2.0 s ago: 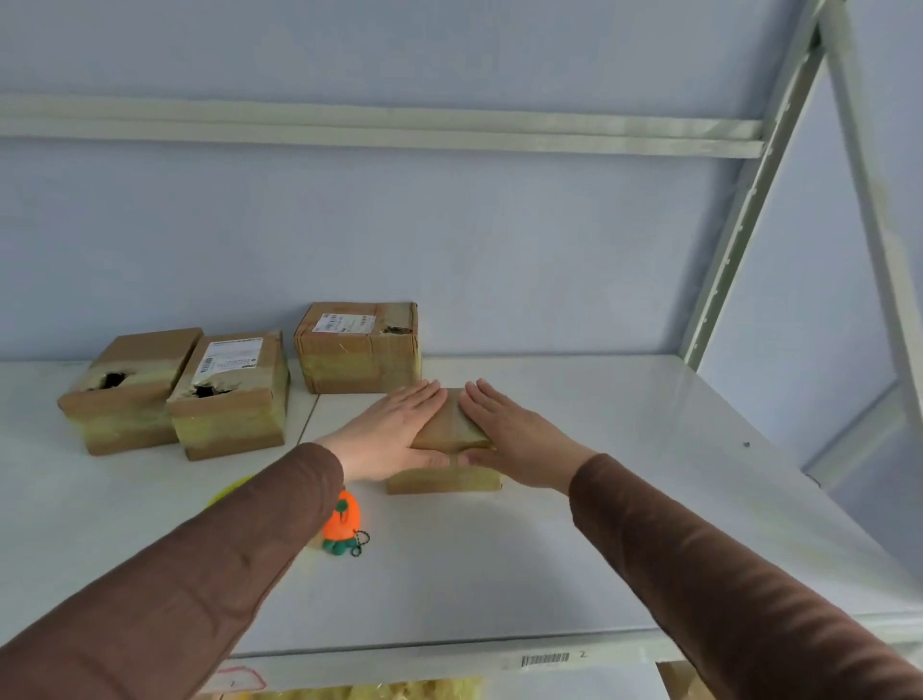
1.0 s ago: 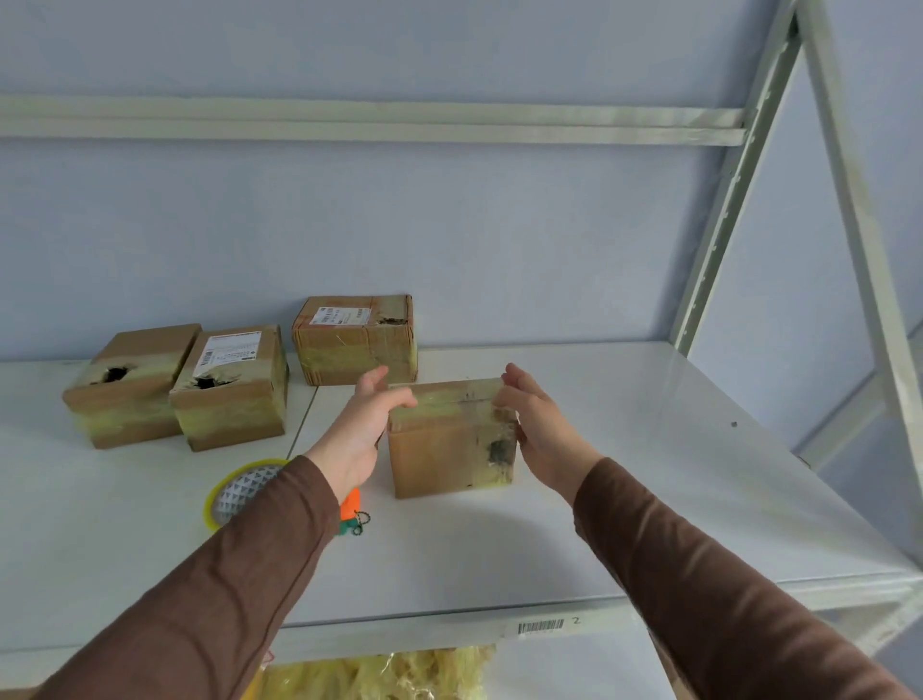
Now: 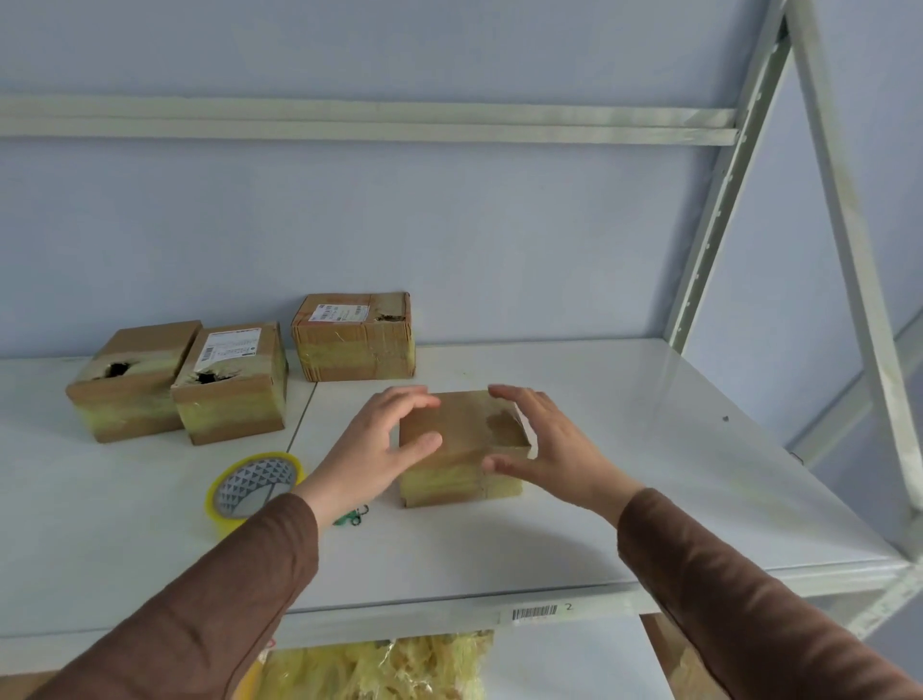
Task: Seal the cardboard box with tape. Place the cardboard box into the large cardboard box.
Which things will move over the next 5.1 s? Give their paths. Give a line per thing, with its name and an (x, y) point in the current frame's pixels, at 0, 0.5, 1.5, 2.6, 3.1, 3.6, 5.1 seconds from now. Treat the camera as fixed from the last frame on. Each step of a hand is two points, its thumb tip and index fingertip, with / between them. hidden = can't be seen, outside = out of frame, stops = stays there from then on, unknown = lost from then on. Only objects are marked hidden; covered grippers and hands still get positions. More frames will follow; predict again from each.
small plain cardboard box: (461, 446) (461, 450) (467, 447) (507, 415) (849, 535) outside outside
left hand: (439, 433)/(440, 398) (471, 446)/(450, 384) (445, 406)/(427, 393) (495, 421)/(483, 396) (787, 579)/(753, 485) outside outside
right hand: (481, 459)/(490, 391) (464, 465)/(473, 387) (489, 406)/(497, 388) (524, 435)/(530, 411) (842, 610)/(920, 585) outside outside

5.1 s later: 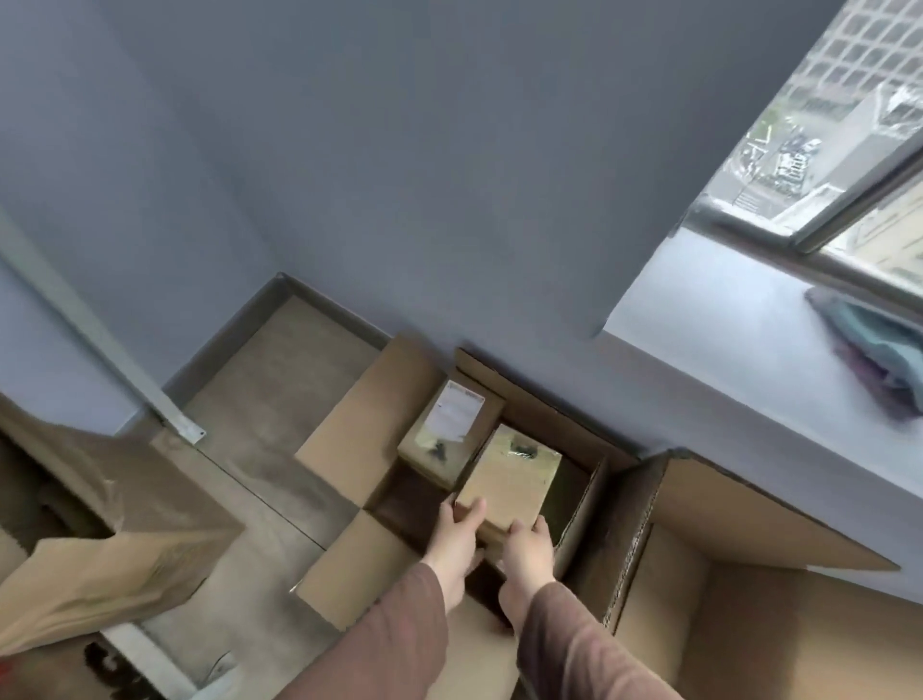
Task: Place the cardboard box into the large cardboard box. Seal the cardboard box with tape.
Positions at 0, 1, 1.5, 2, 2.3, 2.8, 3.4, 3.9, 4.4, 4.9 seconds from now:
small plain cardboard box: (509, 481) (509, 454) (521, 469) (521, 469) (521, 469) hidden hidden hidden hidden hidden
left hand: (486, 500)/(468, 491) (483, 474)/(469, 480) (444, 487)/(443, 485) unknown
right hand: (518, 526)/(537, 511) (517, 493)/(525, 487) (494, 483)/(516, 472) unknown

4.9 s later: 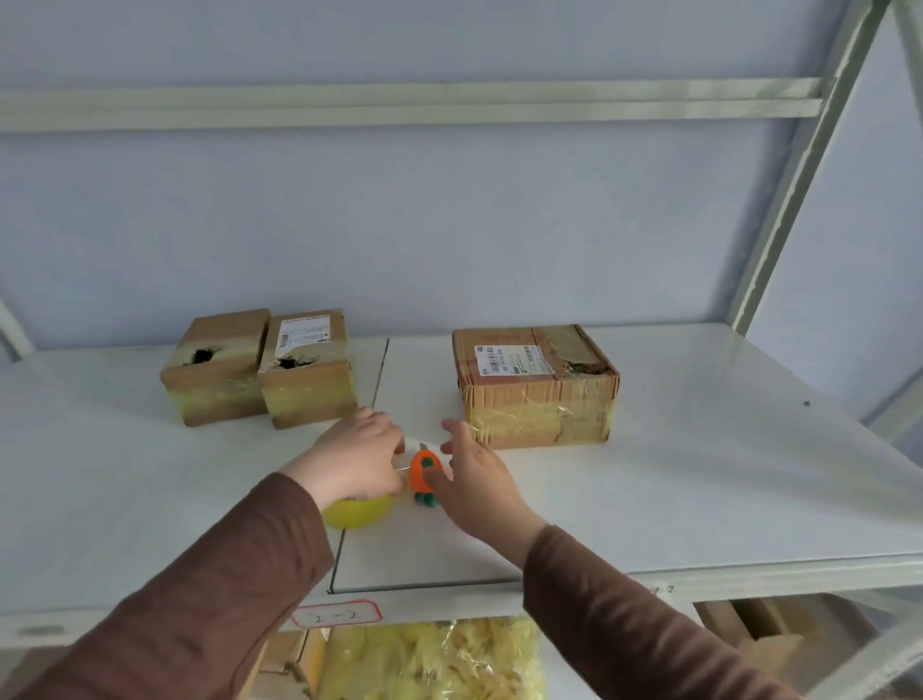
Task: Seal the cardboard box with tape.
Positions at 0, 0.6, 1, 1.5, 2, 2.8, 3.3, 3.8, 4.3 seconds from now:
yellow tape roll: (356, 498) (439, 510) (536, 492) (593, 446) (657, 497) (648, 489) (642, 482) (663, 449) (657, 442)
orange carrot-shaped cutter: (424, 475) (490, 427) (601, 397) (678, 485) (691, 461) (672, 444) (670, 440) (699, 403) (694, 390)
left hand: (402, 475)/(404, 443) (488, 468)/(495, 464) (565, 430)/(566, 432) (593, 360)/(592, 386) (578, 268)/(575, 286) (545, 317)/(537, 306) (577, 319)/(557, 341) (565, 414)/(583, 338) (574, 405)/(585, 344)
right hand: (428, 461)/(441, 420) (465, 428)/(484, 431) (558, 391)/(598, 392) (638, 465)/(630, 396) (644, 443)/(628, 435) (626, 427)/(616, 421) (616, 419)/(613, 412) (643, 385)/(638, 379) (635, 382)/(633, 380)

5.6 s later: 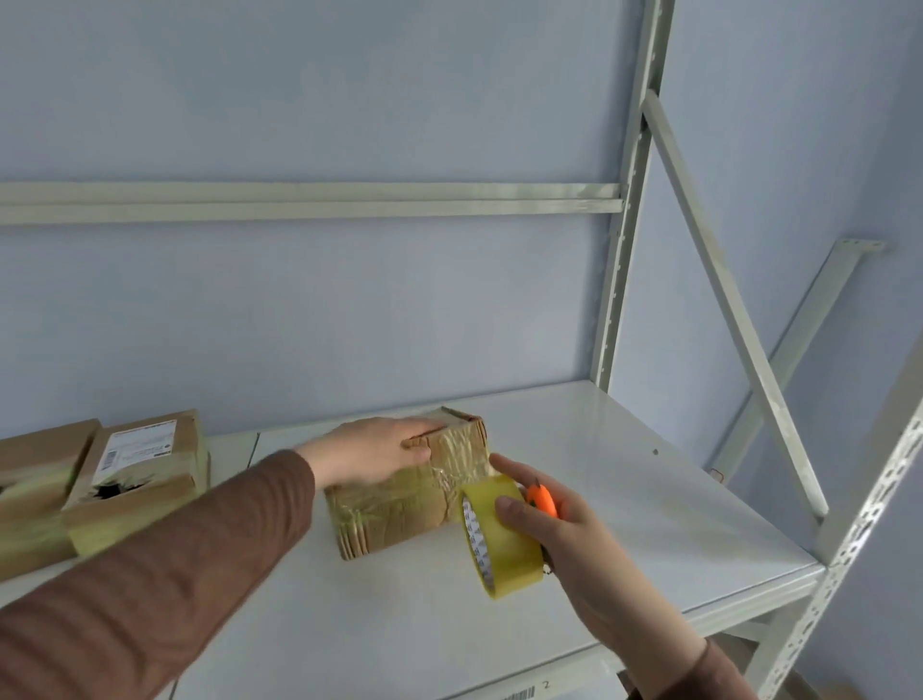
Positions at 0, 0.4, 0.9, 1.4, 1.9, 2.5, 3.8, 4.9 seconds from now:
labeled cardboard box with red print: (405, 486) (406, 509) (408, 510) (402, 478) (400, 458) stops
yellow tape roll: (502, 537) (466, 431) (485, 448) (475, 554) (441, 558) (444, 553) (431, 560) (419, 526)
orange carrot-shaped cutter: (542, 502) (519, 441) (538, 438) (517, 532) (481, 555) (492, 471) (467, 440) (477, 522)
left hand: (433, 448)/(445, 421) (410, 427)/(444, 411) (435, 479)/(467, 436) (423, 453)/(465, 428) (415, 485)/(415, 488) (447, 491)/(458, 496) (437, 493)/(436, 508) (406, 461)/(417, 468)
right hand: (493, 507)/(488, 464) (475, 449)/(483, 387) (492, 428)/(510, 454) (473, 524)/(497, 552) (447, 557)/(459, 569) (481, 477)/(491, 471) (456, 457)/(460, 432) (443, 510)/(441, 486)

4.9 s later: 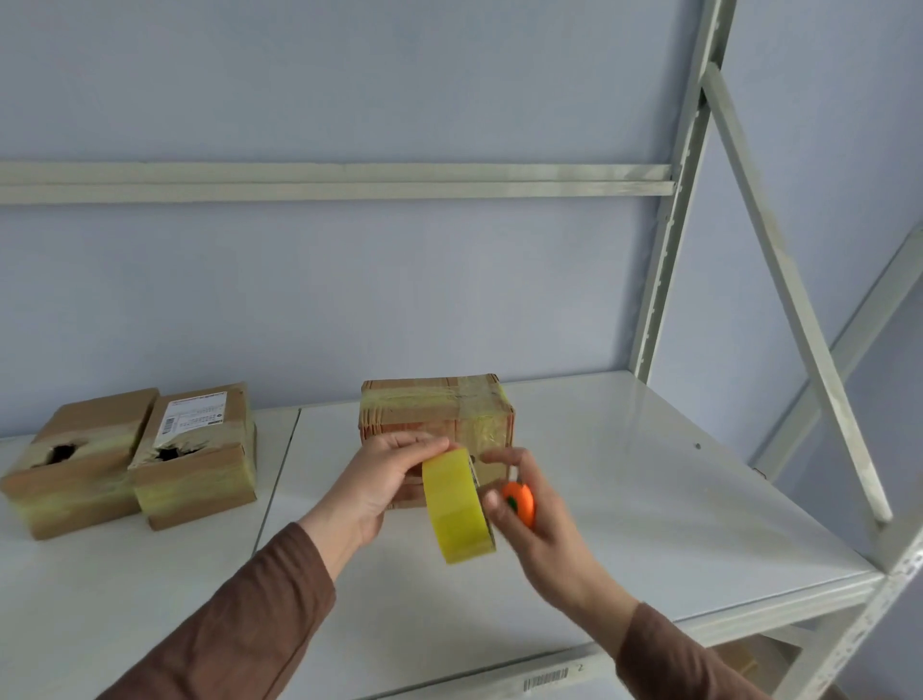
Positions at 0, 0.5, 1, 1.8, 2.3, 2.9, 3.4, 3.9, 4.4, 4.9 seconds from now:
labeled cardboard box with red print: (436, 429) (436, 429) (436, 429) (447, 443) (446, 441) (428, 453) (432, 466) (430, 459) (418, 453) (422, 459)
yellow tape roll: (459, 504) (500, 564) (530, 543) (524, 550) (518, 550) (512, 447) (488, 407) (522, 528) (499, 433) (476, 380)
orange carrot-shaped cutter: (518, 504) (538, 535) (556, 496) (550, 504) (543, 512) (561, 443) (528, 438) (555, 501) (542, 416) (517, 405)
left hand: (447, 440)/(456, 448) (461, 330)/(466, 338) (481, 365)/(473, 367) (494, 363)/(465, 400) (474, 445)/(487, 389) (449, 400)/(480, 368) (466, 473)/(473, 391) (463, 449)/(495, 416) (443, 390)/(480, 371) (457, 435)/(472, 396)
right hand: (484, 490)/(482, 466) (495, 531)/(478, 497) (519, 484)/(505, 480) (510, 489)/(504, 486) (508, 501)/(497, 491) (522, 433)/(520, 400) (495, 431)/(486, 440) (512, 491)/(540, 515) (505, 413)/(510, 384) (485, 400)/(479, 405)

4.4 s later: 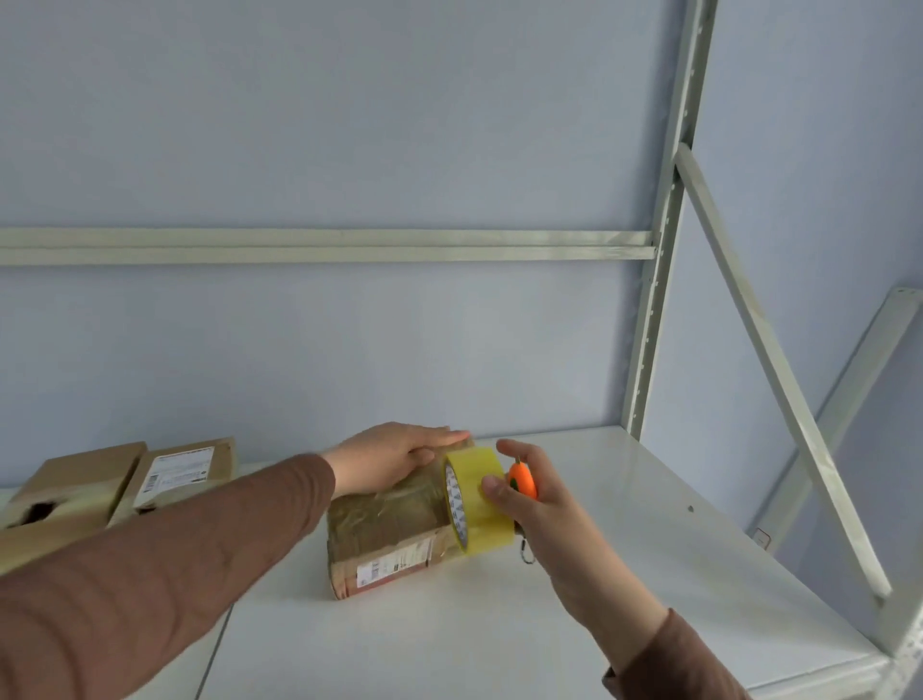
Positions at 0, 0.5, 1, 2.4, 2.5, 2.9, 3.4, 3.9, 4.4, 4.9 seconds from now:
labeled cardboard box with red print: (399, 517) (404, 522) (404, 510) (409, 512) (409, 505) stops
yellow tape roll: (479, 499) (458, 442) (496, 604) (483, 629) (481, 637) (461, 630) (456, 632) (453, 631) (434, 663) (383, 667)
orange carrot-shaped cutter: (522, 482) (499, 469) (532, 574) (517, 595) (515, 602) (496, 611) (507, 501) (492, 535) (478, 483) (463, 482)
left hand: (428, 450)/(466, 430) (441, 497)/(457, 455) (441, 482)/(467, 445) (431, 510)/(463, 479) (432, 500)/(465, 476) (424, 531)/(419, 520) (454, 554)/(474, 574) (455, 555)/(475, 576) (455, 589)/(473, 618) (405, 576)/(424, 604)
right hand: (485, 478)/(490, 448) (466, 463)/(461, 468) (492, 570)/(511, 590) (472, 582)/(495, 610) (468, 590)/(491, 616) (458, 595)/(476, 622) (499, 511)/(508, 505) (499, 529)/(493, 523) (462, 485)/(468, 483) (433, 493)/(449, 476)

